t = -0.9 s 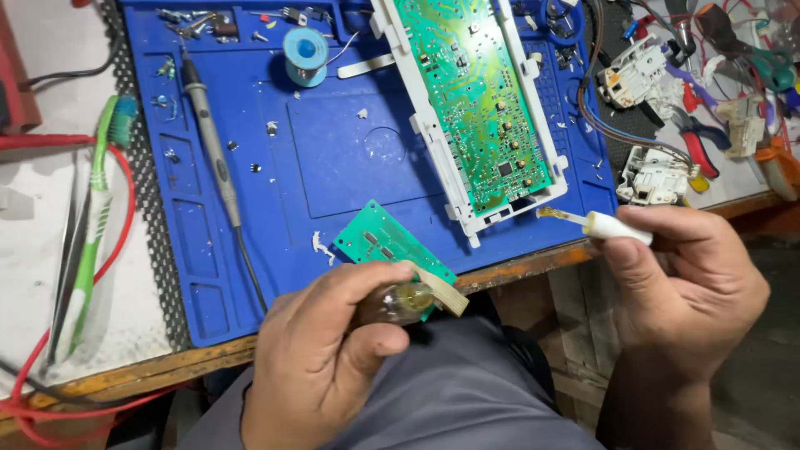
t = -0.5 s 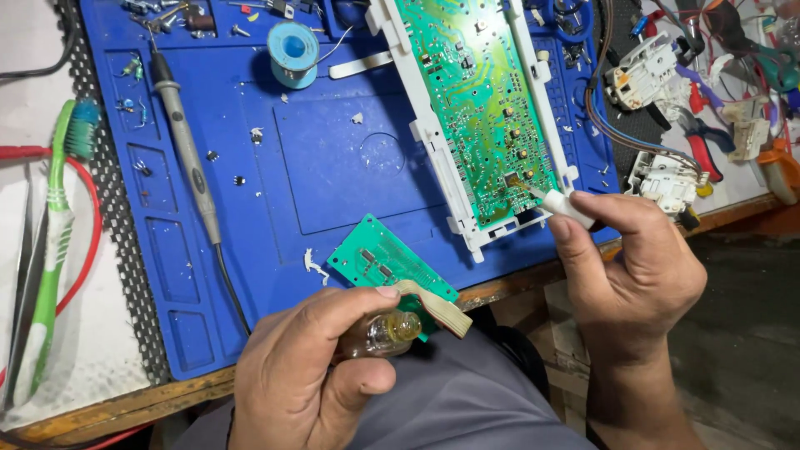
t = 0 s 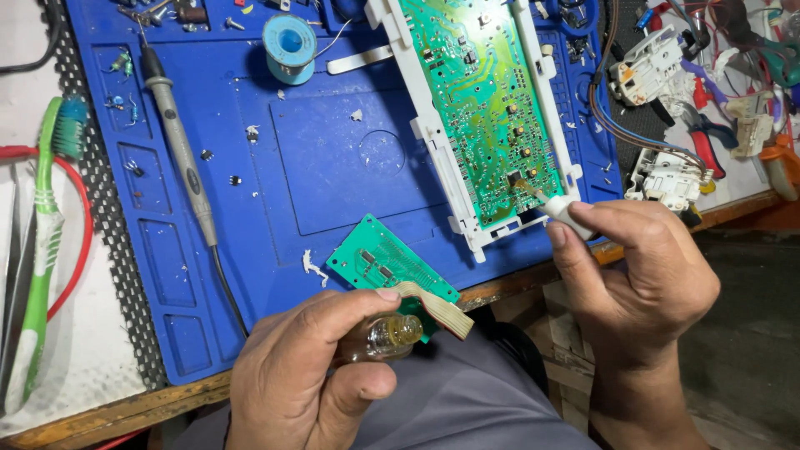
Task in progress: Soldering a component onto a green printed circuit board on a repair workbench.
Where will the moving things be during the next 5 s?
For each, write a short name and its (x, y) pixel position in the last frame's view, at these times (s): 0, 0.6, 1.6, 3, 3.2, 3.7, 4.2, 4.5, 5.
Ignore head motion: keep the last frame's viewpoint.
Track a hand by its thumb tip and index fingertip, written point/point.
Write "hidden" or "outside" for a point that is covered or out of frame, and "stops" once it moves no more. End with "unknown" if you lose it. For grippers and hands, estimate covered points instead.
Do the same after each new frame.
small glass flux bottle: (380, 336) (387, 336) (411, 362) (421, 394) (391, 325) outside hidden hidden hidden
white bottle cap with brush: (566, 215) (588, 235) (473, 350) (459, 325) (453, 257) outside hidden hidden hidden
large green circuit board in white plastic housing: (479, 108) (479, 108) (479, 108) (479, 108) (479, 108) (479, 108) (479, 108) (479, 108) (516, 40)
left hand: (399, 383)/(390, 302) (414, 373)/(393, 301) (427, 395)/(421, 339) (449, 409)/(414, 368) (399, 339)/(366, 285) (324, 316)/(294, 251) (346, 303)/(312, 241) (316, 334)/(290, 275) (303, 221)/(274, 164)
right hand: (555, 226)/(583, 212) (578, 250)/(606, 232) (480, 372)/(480, 339) (450, 300)/(493, 331) (448, 274)/(457, 271) outside outside outside (488, 162)/outside

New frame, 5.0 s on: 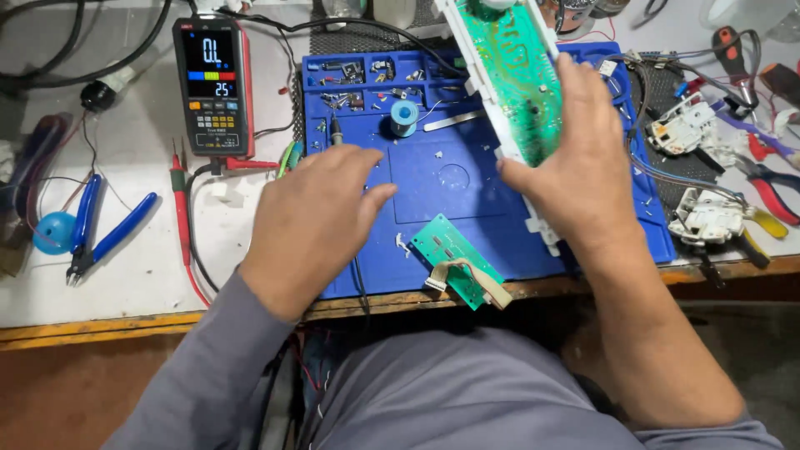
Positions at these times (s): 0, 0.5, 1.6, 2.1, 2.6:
large green circuit board in white plastic housing: (519, 87) (453, 182) (432, 195) (432, 195) (416, 192)
left hand: (382, 186)/(370, 153) (427, 327)/(425, 290) unknown
right hand: (509, 167)/(565, 57) (531, 253)/(507, 162) outside outside (738, 225)/(731, 231)

